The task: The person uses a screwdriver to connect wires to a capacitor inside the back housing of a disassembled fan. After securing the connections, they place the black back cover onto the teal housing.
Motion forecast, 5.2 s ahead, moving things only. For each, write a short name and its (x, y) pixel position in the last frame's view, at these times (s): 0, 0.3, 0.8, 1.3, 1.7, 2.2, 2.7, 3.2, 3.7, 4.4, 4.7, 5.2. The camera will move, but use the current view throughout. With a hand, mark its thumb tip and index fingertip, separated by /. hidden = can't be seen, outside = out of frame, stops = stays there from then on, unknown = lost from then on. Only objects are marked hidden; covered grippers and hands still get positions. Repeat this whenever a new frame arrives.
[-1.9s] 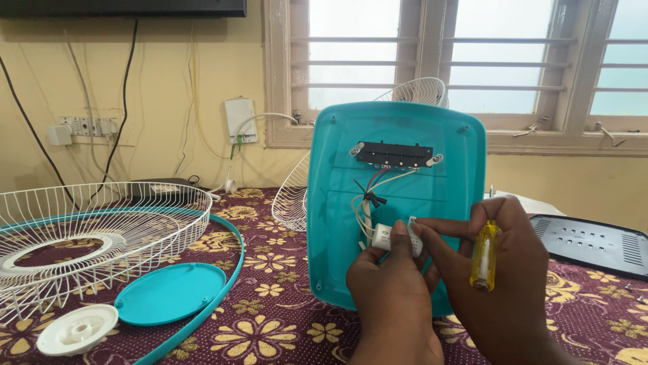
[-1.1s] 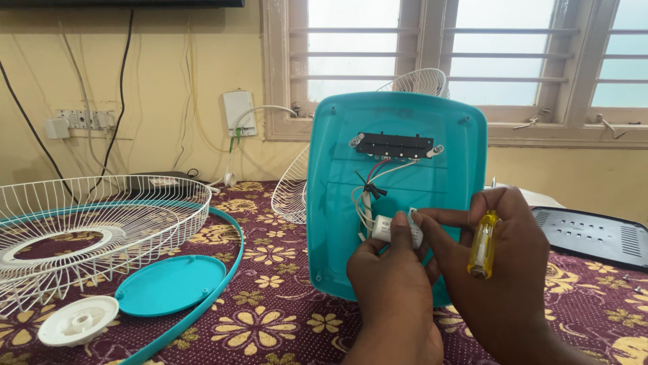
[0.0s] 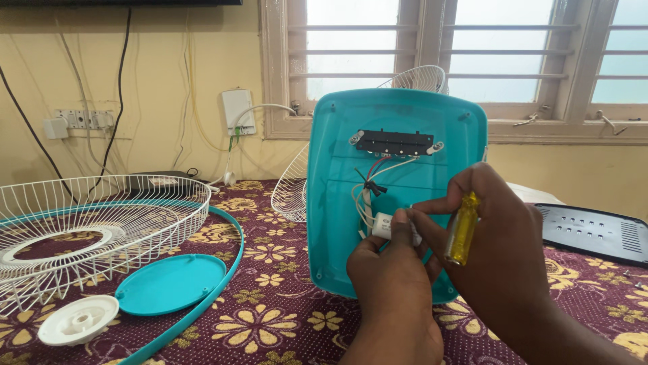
yellow-handled screwdriver: (467, 216) (456, 209) (454, 211) (460, 207) (461, 208) (489, 210) (481, 241) (473, 243) (467, 239) (463, 250) (462, 240) (453, 250)
right hand: (412, 215)/(452, 206) (407, 212)/(445, 202) (410, 211)/(440, 200) (410, 213)/(446, 201) (410, 214)/(452, 203) (494, 195)/(466, 185) (464, 243)/(470, 224) (450, 241)/(450, 222) (441, 240)/(449, 216) (451, 254)/(441, 231) (450, 242)/(455, 220) (431, 256)/(436, 234)

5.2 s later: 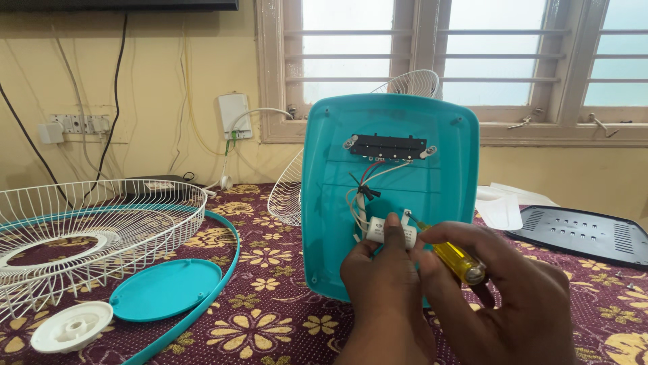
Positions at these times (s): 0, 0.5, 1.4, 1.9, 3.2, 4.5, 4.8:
yellow-handled screwdriver: (450, 253) (440, 252) (445, 240) (441, 229) (454, 246) (431, 245) (426, 250)
right hand: (427, 260)/(433, 238) (422, 261)/(433, 223) (446, 255)/(435, 216) (436, 240)/(463, 216) (458, 253)/(433, 242) (419, 261)/(421, 228) (402, 275)/(425, 237)

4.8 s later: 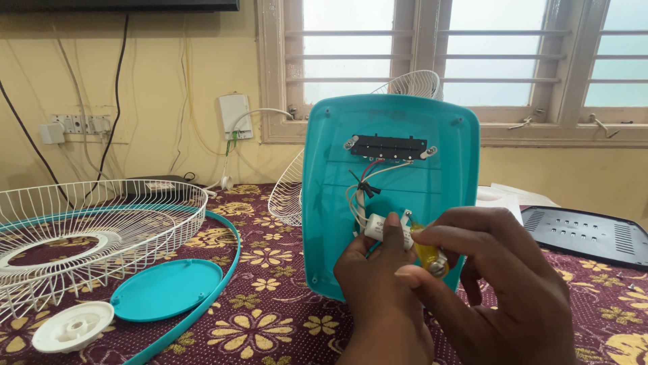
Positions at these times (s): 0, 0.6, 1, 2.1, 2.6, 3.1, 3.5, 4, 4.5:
yellow-handled screwdriver: (426, 250) (436, 254) (441, 253) (428, 244) (430, 244) (428, 249) (446, 260) (425, 253) (430, 260)
right hand: (403, 275)/(425, 238) (409, 269)/(436, 244) (423, 266)/(425, 232) (426, 258)/(441, 247) (416, 263)/(450, 237) (408, 273)/(451, 269) (422, 259)/(428, 242) (410, 265)/(419, 231) (407, 273)/(447, 275)

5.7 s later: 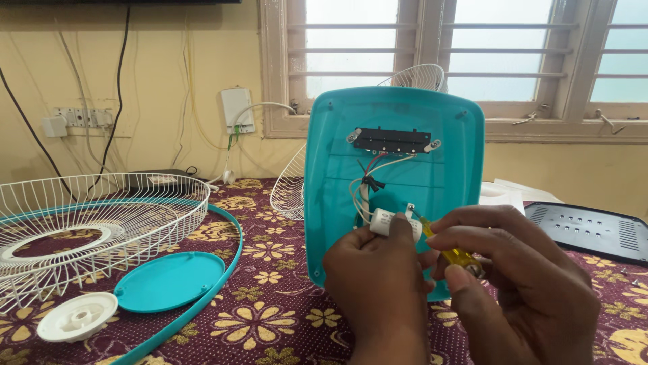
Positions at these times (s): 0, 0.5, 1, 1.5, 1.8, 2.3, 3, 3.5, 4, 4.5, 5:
yellow-handled screwdriver: (449, 249) (442, 241) (439, 229) (429, 233) (430, 238) (443, 233) (433, 238) (438, 234) (437, 228) (442, 231) (452, 238)
white cylindrical capacitor: (395, 225) (397, 227) (409, 228) (406, 224) hidden hidden hidden hidden hidden hidden hidden
left hand: (401, 215)/(406, 235) (424, 223)/(384, 216) (415, 238)/(396, 198) (413, 239)/(403, 209) (425, 233)/(429, 201) (436, 239)/(442, 221) (429, 247)/(431, 207) (437, 242)/(445, 205) (438, 235)/(450, 206) (437, 253)/(447, 207) (444, 252)/(446, 224)
right hand: (451, 262)/(436, 237) (446, 251)/(437, 218) (435, 240)/(440, 199) (413, 249)/(441, 239) (409, 254)/(453, 250) (442, 244)/(444, 204) (413, 260)/(452, 253) (448, 237)/(455, 221) (450, 243)/(470, 238) (448, 243)/(481, 242) (442, 250)/(474, 227)

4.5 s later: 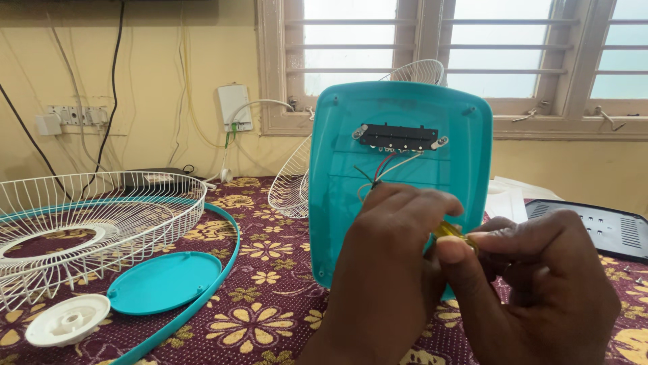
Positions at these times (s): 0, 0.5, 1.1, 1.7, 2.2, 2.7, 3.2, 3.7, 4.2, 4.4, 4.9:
yellow-handled screwdriver: (449, 232) (459, 239) (450, 232) (448, 235) (454, 241) (466, 266) (467, 256) (486, 244) (468, 257) (471, 258) (462, 256)
left hand: (444, 255)/(455, 207) (451, 255)/(454, 225) (388, 225)/(377, 143) (328, 234)/(309, 182) (324, 238)/(303, 183) (323, 235)/(300, 182) (327, 237)/(298, 180) (328, 236)/(300, 182) (326, 235)/(298, 182) (326, 235)/(299, 183) (328, 234)/(304, 184)
right hand: (456, 245)/(491, 244) (449, 252)/(483, 228) (447, 247)/(473, 239) (437, 241)/(463, 240) (440, 240)/(472, 242) (445, 281)/(436, 251) (435, 240)/(427, 225) (452, 215)/(442, 224) (447, 226)/(446, 247) (439, 218)/(441, 239) (449, 220)/(431, 226)

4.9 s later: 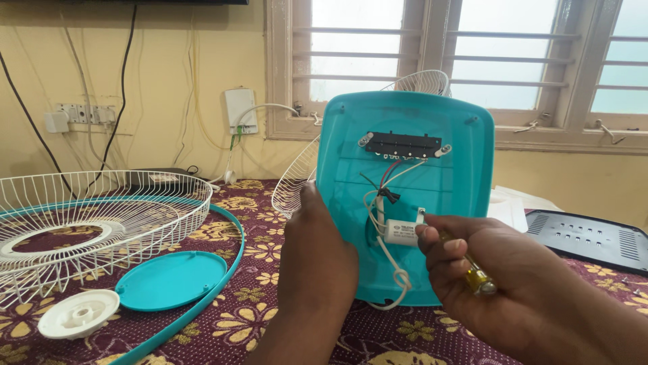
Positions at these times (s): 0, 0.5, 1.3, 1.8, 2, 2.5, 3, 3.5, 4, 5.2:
yellow-handled screwdriver: (462, 261) (469, 265) (483, 240) (481, 242) (481, 243) (476, 243) (459, 234) (433, 221) (460, 249) (461, 256)
right hand: (450, 225)/(432, 230) (451, 227)/(434, 246) (465, 250)/(470, 236) (461, 250)/(469, 236) (463, 250)/(472, 239) (462, 253)/(467, 240) (443, 240)/(458, 245) (444, 234)/(458, 255) (432, 220)/(429, 237) (458, 228)/(450, 223)

